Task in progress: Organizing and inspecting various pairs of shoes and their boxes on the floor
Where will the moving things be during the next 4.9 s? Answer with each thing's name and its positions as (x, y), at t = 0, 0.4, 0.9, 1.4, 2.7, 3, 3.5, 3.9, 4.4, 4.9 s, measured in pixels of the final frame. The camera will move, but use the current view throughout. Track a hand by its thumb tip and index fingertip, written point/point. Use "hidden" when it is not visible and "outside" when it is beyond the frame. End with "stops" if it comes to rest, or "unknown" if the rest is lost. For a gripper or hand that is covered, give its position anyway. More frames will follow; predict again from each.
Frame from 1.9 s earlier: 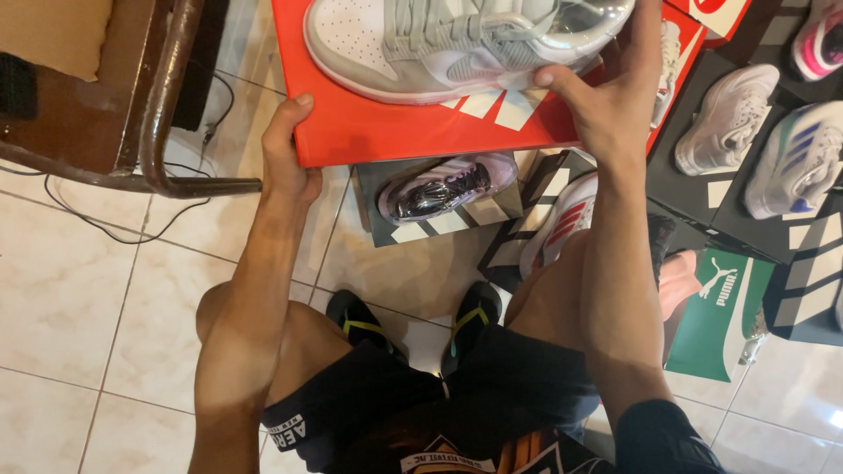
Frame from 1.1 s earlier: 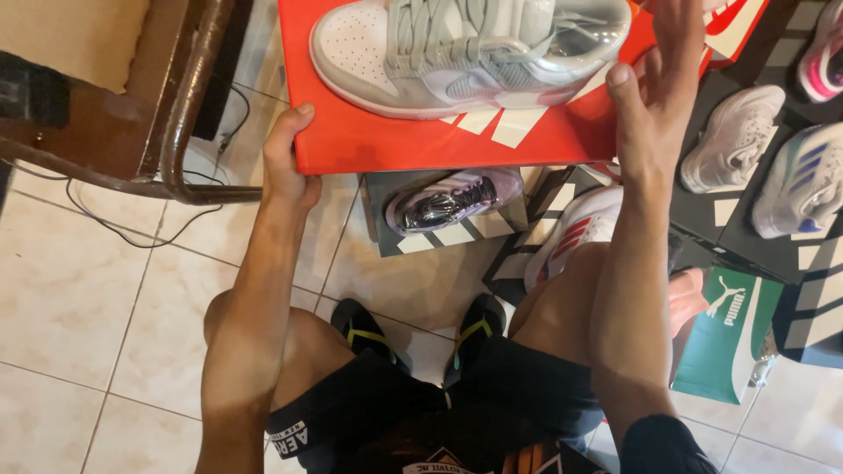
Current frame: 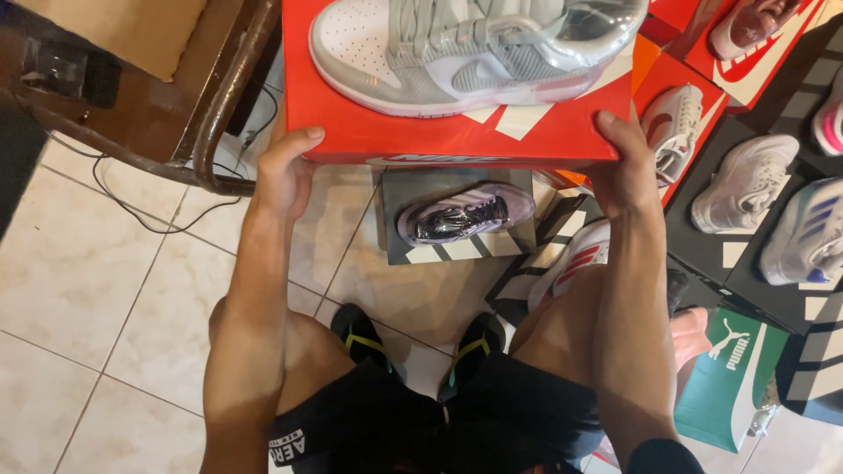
red Nike shoebox: (458, 72) (446, 73) (448, 87) (441, 88) (464, 88) (461, 90) (452, 80) (461, 70) (455, 58) (473, 66)
grey and white Nike sneaker: (472, 53) (452, 54) (458, 75) (466, 67) (491, 62) (484, 68) (479, 56) (483, 48) (471, 43) (494, 49)
left hand: (326, 129)/(317, 75) (287, 118)/(304, 113) (291, 137)/(309, 135) (286, 139)/(307, 139) (320, 137)/(325, 93) (327, 137)/(320, 95) (301, 132)/(317, 109) (317, 121)/(309, 93) (308, 121)/(303, 97) (335, 123)/(327, 98)
right hand: (601, 118)/(603, 82) (604, 106)/(597, 81) (536, 132)/(593, 41) (537, 123)/(573, 60) (583, 140)/(624, 82) (580, 137)/(621, 81) (602, 136)/(620, 86) (588, 130)/(606, 99) (587, 133)/(591, 108) (605, 130)/(615, 97)

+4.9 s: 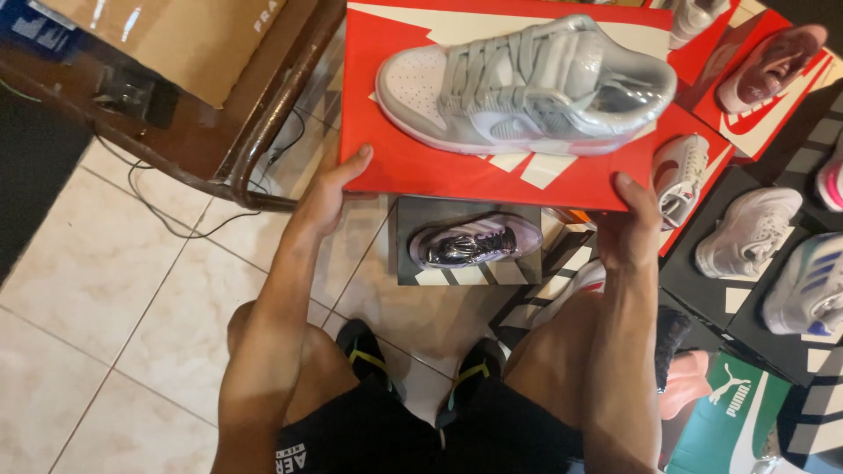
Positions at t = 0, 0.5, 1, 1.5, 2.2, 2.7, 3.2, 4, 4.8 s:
red Nike shoebox: (503, 105) (557, 53) hidden hidden hidden hidden hidden hidden hidden
left hand: (372, 144)/(366, 120) (313, 228)/(260, 124) unknown
right hand: (621, 176)/(632, 146) (784, 199)/(774, 119) unknown

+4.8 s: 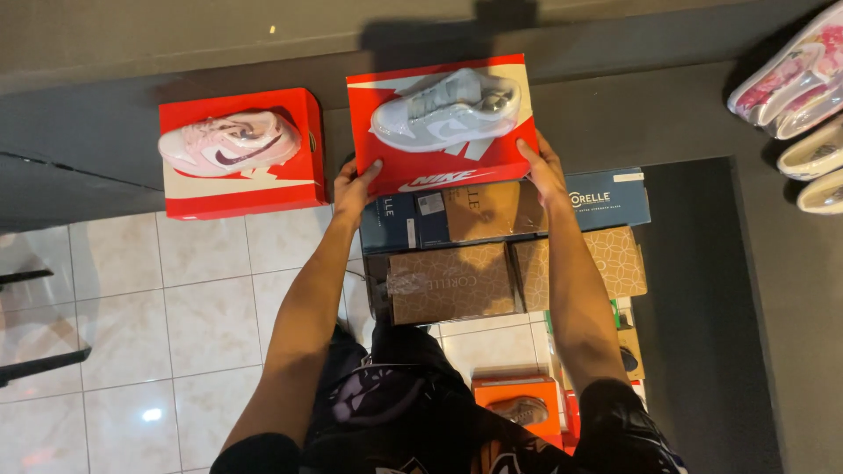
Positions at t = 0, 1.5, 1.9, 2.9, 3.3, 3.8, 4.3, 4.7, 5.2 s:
red Nike shoebox: (443, 126) (490, 144) (497, 146) (519, 141) (519, 141) (519, 141) (519, 141) hidden hidden
grey and white Nike sneaker: (445, 112) (503, 140) (508, 143) (562, 138) (562, 138) (562, 138) hidden hidden hidden
left hand: (382, 158)/(366, 156) (314, 415)/(302, 404) (300, 473)/(292, 466) (310, 443)/(308, 429) (320, 379)/(320, 366) (356, 374)/(344, 365) (370, 397)/(359, 390) (379, 418)/(367, 402) (360, 389)/(362, 373)
right hand: (518, 137)/(530, 128) (476, 190)/(497, 188) (480, 190)/(494, 191) (534, 343)/(531, 338) (512, 421)/(514, 421) (449, 448)/(447, 432) (467, 433)/(474, 428) (475, 437)/(478, 433) (483, 438)/(485, 434)

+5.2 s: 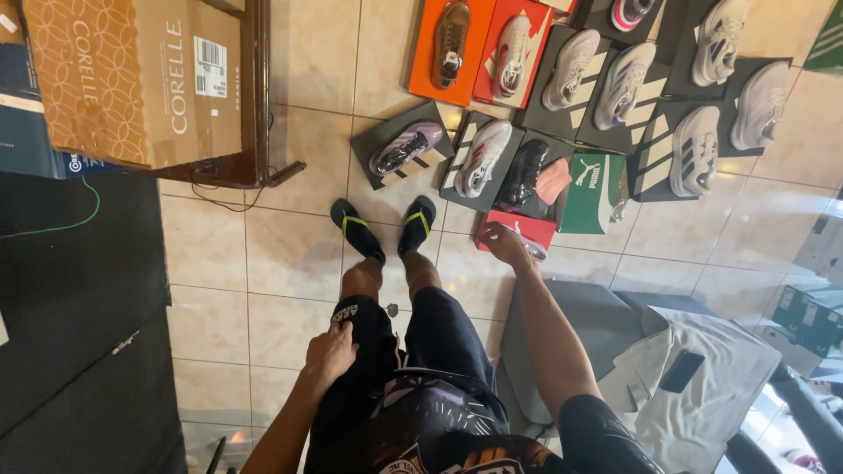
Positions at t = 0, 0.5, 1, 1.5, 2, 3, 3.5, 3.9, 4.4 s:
black Adidas shoebox with white stripes: (402, 146) (402, 146) (402, 146) (402, 146) (420, 176) (395, 180) (388, 176) stops
purple and black sneaker: (406, 147) (406, 147) (406, 147) (406, 147) (421, 179) (391, 180) (382, 175) stops
left hand: (359, 344)/(351, 331) (374, 318)/(367, 312) (379, 216)/(375, 210) (393, 169)/(390, 158) (384, 181)/(384, 155) (357, 193)/(356, 163) (363, 167)/(356, 146) (386, 176)/(370, 147) (384, 169)/(360, 143)
right hand: (477, 239)/(482, 229) (479, 220)/(480, 212) (466, 180)/(469, 172) (464, 160)/(468, 150) (460, 164)/(468, 153) (426, 180)/(433, 186) (411, 173)/(413, 164) (404, 178)/(412, 163) (386, 198)/(403, 189)

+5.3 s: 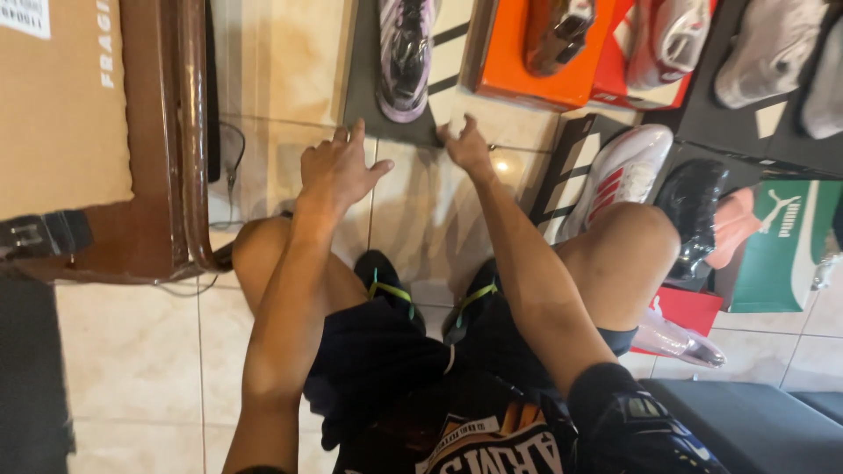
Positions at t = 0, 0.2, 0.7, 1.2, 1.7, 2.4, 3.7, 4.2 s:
black Adidas shoebox with white stripes: (408, 63) (408, 43) (389, 37) (389, 37) (419, 19) (374, 33) (362, 81) (357, 77)
purple and black sneaker: (406, 50) (404, 29) (385, 21) (385, 21) (415, 1) (364, 19) (352, 76) (343, 80)
left hand: (384, 164)/(356, 125) (385, 165)/(359, 127) (388, 163)/(362, 126) (389, 138)/(363, 97) (405, 71)/(360, 20) (328, 91)/(307, 73) (387, 146)/(363, 152) (310, 104)/(301, 122)
right hand: (441, 126)/(467, 118) (430, 139)/(456, 128) (468, 120)/(484, 98) (504, 115)/(515, 95) (493, 94)/(499, 73) (520, 110)/(531, 89) (516, 113)/(526, 92) (519, 117)/(530, 97)

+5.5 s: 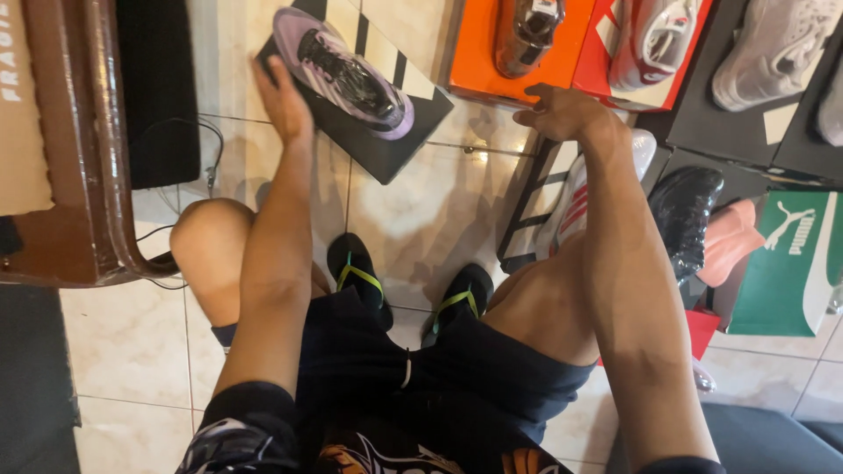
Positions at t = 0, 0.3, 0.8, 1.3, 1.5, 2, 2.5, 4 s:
black Adidas shoebox with white stripes: (353, 82) (349, 81) (334, 46) (356, 62) (356, 64) (349, 51) (346, 43) outside
purple and black sneaker: (342, 72) (339, 71) (328, 34) (349, 51) (350, 52) (346, 43) (341, 35) outside
orange shoebox: (519, 46) (519, 46) (519, 46) (533, 47) (534, 46) (524, 51) (471, 43) outside
brown Nike sneaker: (527, 34) (527, 34) (527, 34) (543, 31) (544, 30) (530, 38) (473, 30) outside
left hand: (271, 62)/(251, 57) (321, 108)/(322, 115) (297, 82)/(285, 71) (393, 175)/(353, 165) (375, 142)/(369, 162) (326, 119)/(319, 123) (300, 85)/(287, 86) (388, 171)/(364, 133)
right hand: (523, 121)/(532, 100) (523, 121)/(530, 101) (521, 125)/(533, 104) (539, 102)/(560, 126) (537, 105)/(568, 121) (529, 120)/(573, 133) (483, 105)/(527, 104) (599, 94)/(599, 101)

